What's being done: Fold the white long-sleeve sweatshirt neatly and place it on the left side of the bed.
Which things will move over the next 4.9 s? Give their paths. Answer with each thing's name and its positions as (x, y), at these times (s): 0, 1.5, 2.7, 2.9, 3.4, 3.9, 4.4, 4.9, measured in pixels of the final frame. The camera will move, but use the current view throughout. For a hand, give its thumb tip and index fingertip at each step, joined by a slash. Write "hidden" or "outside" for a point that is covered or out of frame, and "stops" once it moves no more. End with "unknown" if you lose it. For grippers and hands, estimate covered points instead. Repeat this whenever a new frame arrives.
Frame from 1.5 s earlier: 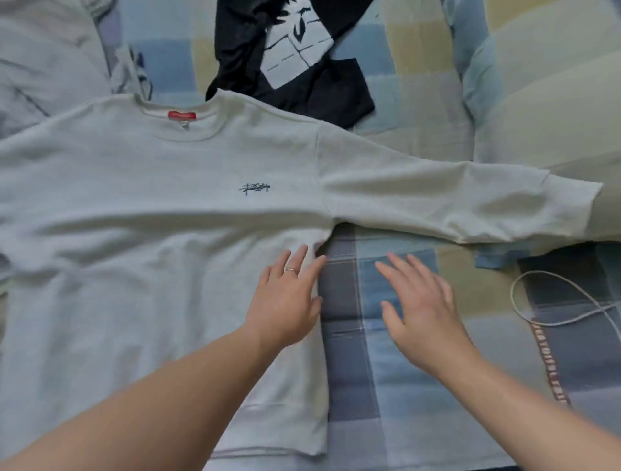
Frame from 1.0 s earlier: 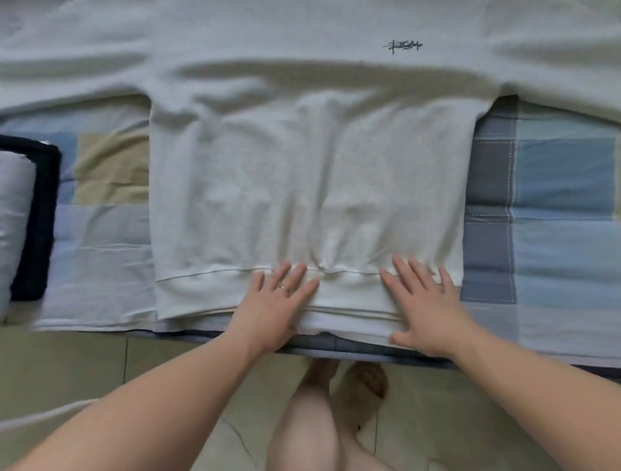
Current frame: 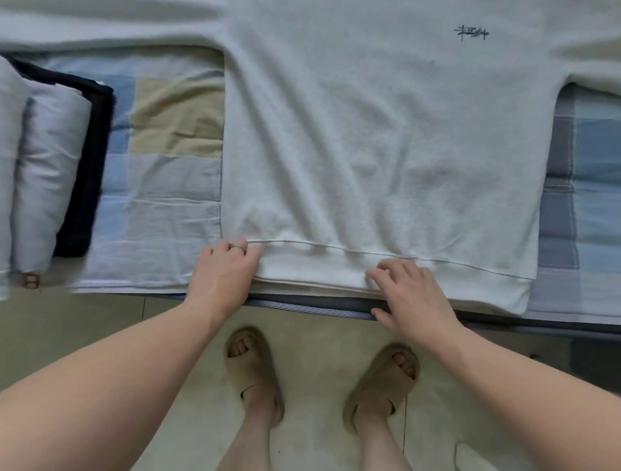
white long-sleeve sweatshirt: (388, 107) (313, 50) (380, 103) (380, 103) (380, 103) (525, 49) (458, 32) (386, 138)
left hand: (219, 287)/(241, 267) outside outside outside (587, 83)/(572, 73) outside outside outside
right hand: (384, 323)/(378, 287) (110, 33)/(116, 17) outside outside outside outside outside outside

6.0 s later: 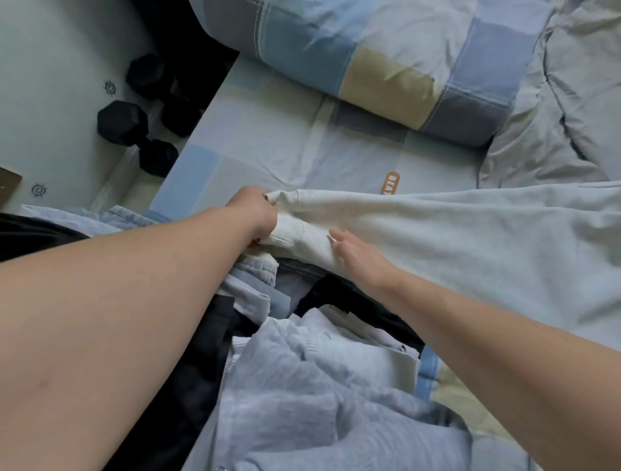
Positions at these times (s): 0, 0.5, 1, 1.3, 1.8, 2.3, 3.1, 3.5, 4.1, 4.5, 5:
white long-sleeve sweatshirt: (534, 257) (557, 259) (584, 350) (584, 354) (554, 329) (550, 336) (550, 337) (552, 344) (526, 349) (548, 363) (560, 344)
left hand: (270, 208)/(276, 208) (314, 248)/(322, 219) (473, 234)/(459, 197) (522, 220)/(499, 216) (488, 188)/(472, 199) (499, 196)/(506, 183) (617, 245)/(602, 205) (600, 242)/(578, 202) (592, 239)/(572, 199) outside outside
right hand: (344, 246)/(336, 239) (360, 248)/(374, 219) (548, 229)/(543, 202) (596, 224)/(611, 225) (591, 191)/(589, 198) outside outside outside outside outside outside

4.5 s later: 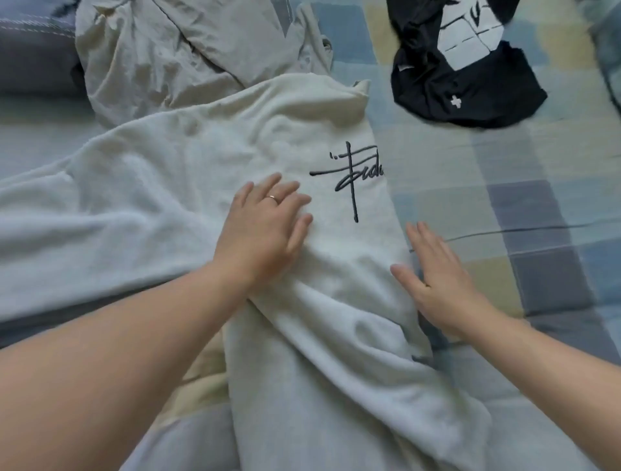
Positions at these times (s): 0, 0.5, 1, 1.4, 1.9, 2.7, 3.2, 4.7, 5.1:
white long-sleeve sweatshirt: (315, 286) (325, 304) (348, 357) (338, 343) (327, 362) (324, 336) (315, 314) outside outside
left hand: (308, 213)/(307, 200) (374, 417)/(401, 391) outside outside outside (255, 446)/(212, 396) (255, 456)/(259, 383) outside outside
right hand: (391, 261)/(408, 221) outside/(455, 404) outside outside/(441, 450) outside (392, 452)/(383, 414) outside/(311, 461) outside outside

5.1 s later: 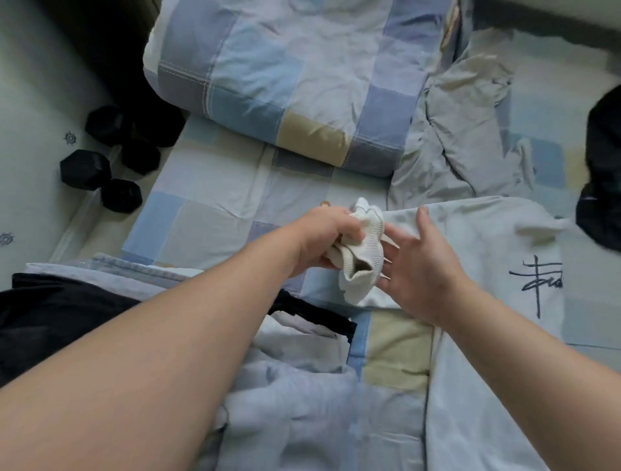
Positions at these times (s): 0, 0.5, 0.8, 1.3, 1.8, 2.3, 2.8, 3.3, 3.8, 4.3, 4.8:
white long-sleeve sweatshirt: (500, 340) outside outside (531, 361) (499, 345) (501, 362) (501, 382) (506, 432) outside outside outside
left hand: (364, 240)/(367, 233) outside outside (495, 272)/(480, 246) (490, 293)/(486, 264) (502, 311)/(493, 281) outside/(468, 434) outside outside outside (593, 411)/outside
right hand: (418, 207)/(363, 219) outside outside (579, 313)/(568, 290) (506, 303)/(511, 276) (520, 325)/(526, 300) outside/(540, 461) outside outside outside outside

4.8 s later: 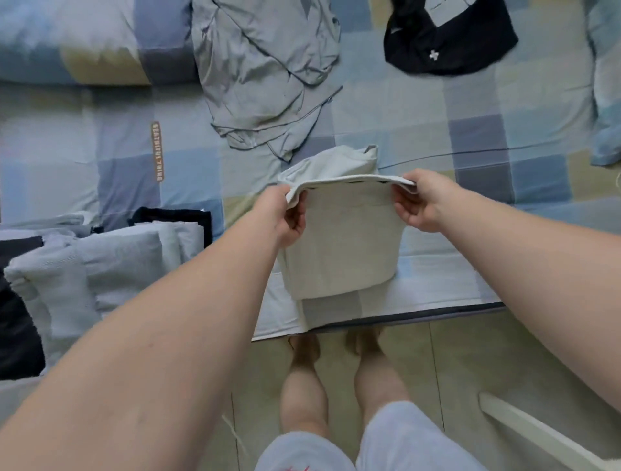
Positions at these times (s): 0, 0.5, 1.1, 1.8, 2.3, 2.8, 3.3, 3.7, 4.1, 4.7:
white long-sleeve sweatshirt: (342, 228) (336, 221) (337, 214) (337, 126) (338, 202) (331, 203) (328, 202) (330, 204) (333, 205) (207, 207)
left hand: (296, 195)/(303, 190) (333, 194)/(319, 171) (315, 200)/(282, 172) (293, 108)/(287, 120) (302, 207)/(295, 219) (304, 211)/(315, 187) (313, 196)/(307, 176) (315, 193)/(290, 173) (302, 200)/(279, 212) (139, 245)/(154, 266)
right hand: (401, 180)/(397, 180) (349, 186)/(353, 165) (360, 188)/(383, 164) (385, 110)/(386, 113) (376, 202)/(380, 207) (345, 211)/(341, 184) (336, 200)/(339, 173) (338, 200)/(352, 169) (356, 203)/(366, 199) (244, 164)/(253, 149)

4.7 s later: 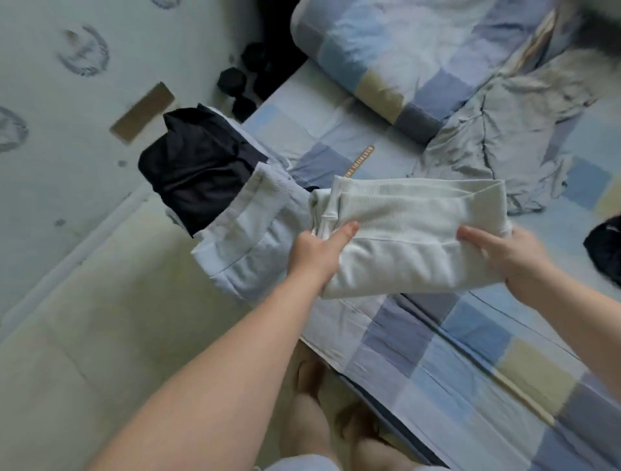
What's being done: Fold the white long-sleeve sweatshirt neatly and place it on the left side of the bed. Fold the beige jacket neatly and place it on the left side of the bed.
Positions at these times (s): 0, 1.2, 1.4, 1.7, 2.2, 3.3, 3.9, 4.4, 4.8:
white long-sleeve sweatshirt: (408, 236) (243, 210) (246, 206) (249, 203) (226, 191) hidden hidden hidden hidden
beige jacket: (514, 136) (514, 136) (514, 136) (514, 136) (514, 136) (514, 136) (514, 136) (490, 154) (501, 145)
left hand: (355, 222)/(336, 237) (220, 244)/(222, 208) (237, 224)/(224, 202) (239, 215)/(223, 195) (234, 207)/(210, 178) unknown
right hand: (457, 232)/(466, 227) (253, 204)/(244, 181) (254, 205)/(248, 177) (252, 196)/(248, 170) (264, 199)/(257, 156) unknown

